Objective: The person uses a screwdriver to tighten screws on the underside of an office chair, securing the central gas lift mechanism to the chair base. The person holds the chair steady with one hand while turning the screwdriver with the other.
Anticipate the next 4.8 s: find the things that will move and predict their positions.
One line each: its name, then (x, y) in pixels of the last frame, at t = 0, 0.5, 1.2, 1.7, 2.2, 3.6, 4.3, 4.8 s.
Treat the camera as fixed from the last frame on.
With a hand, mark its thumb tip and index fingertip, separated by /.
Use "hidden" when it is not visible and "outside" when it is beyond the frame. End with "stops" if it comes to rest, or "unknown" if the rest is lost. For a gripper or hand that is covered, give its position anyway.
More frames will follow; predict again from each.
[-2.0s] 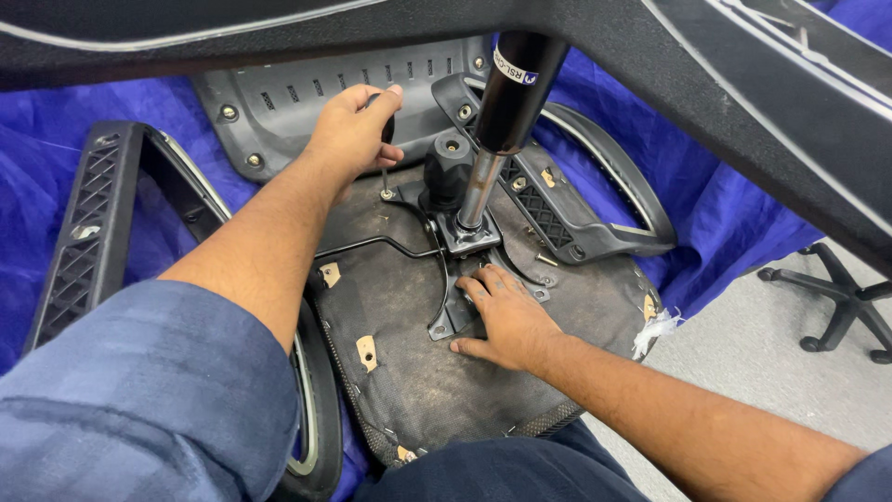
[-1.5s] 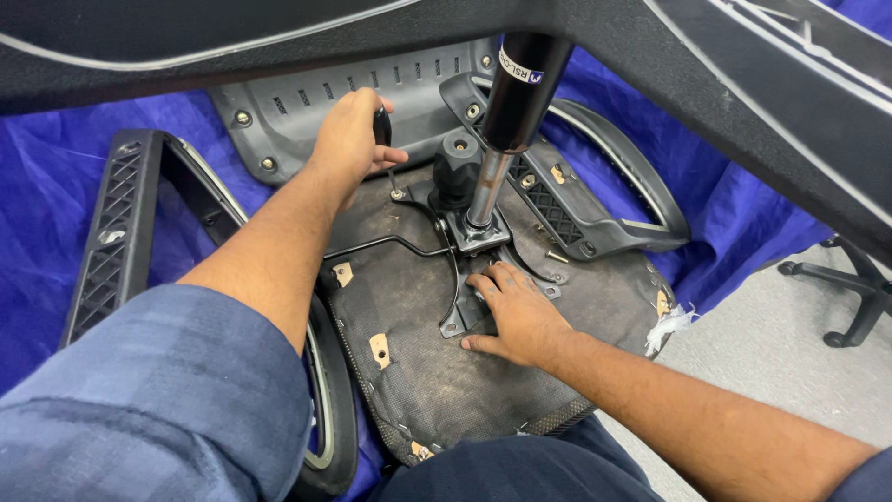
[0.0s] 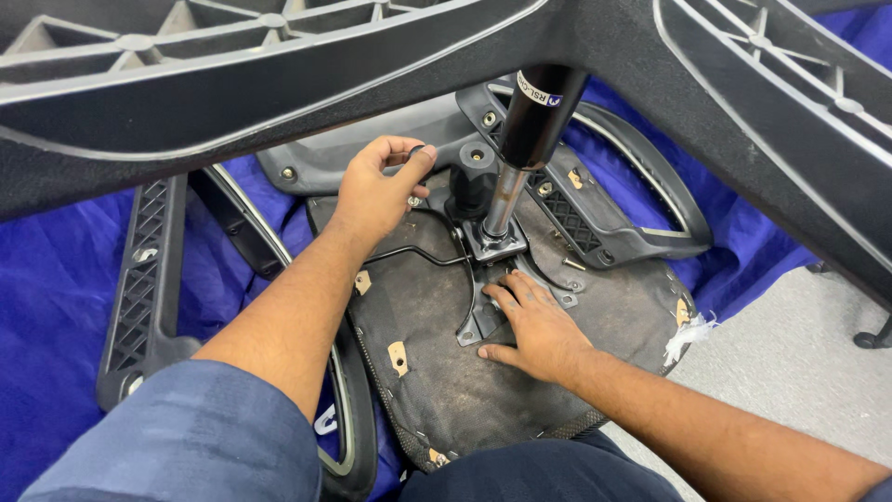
black-handled screwdriver: (414, 170) (413, 176) (399, 165) (388, 177) (389, 179) (376, 162) (384, 164) (378, 170)
left hand: (430, 152)/(425, 154) (425, 160)/(414, 161) (403, 137)/(382, 153) (380, 145)/(378, 159) (379, 144)/(372, 168) (357, 127)/(364, 138) (378, 132)/(363, 147) (360, 142)/(362, 146)

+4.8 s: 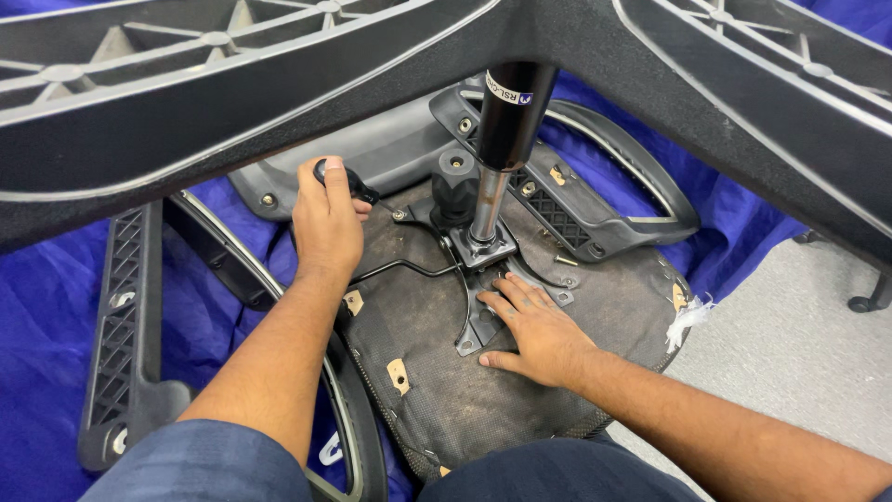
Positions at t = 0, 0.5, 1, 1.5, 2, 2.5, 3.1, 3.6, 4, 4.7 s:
left hand: (335, 162)/(338, 165) (336, 171)/(337, 166) (345, 177)/(335, 167) (346, 167)/(329, 175) (319, 171)/(298, 150) (365, 168)/(339, 166) (342, 162)/(333, 161) (361, 163)/(347, 163) (371, 162)/(348, 153) (337, 159)/(342, 158)

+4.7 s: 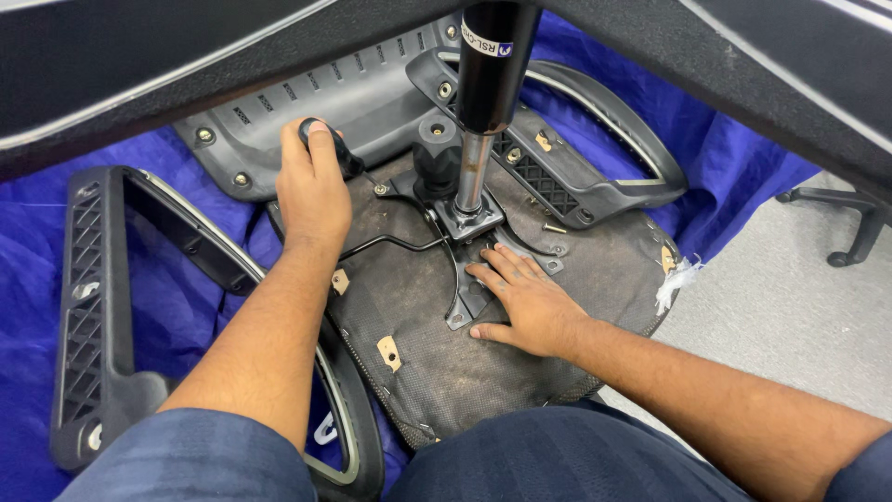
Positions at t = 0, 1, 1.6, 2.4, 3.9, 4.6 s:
black-handled screwdriver: (344, 156) (358, 148) (341, 155) (352, 142) (361, 148) (372, 158)
left hand: (317, 124)/(322, 125) (365, 118)/(351, 131) (332, 103)/(323, 127) (336, 105)/(348, 134) (353, 107)/(373, 126) (390, 117)/(377, 147)

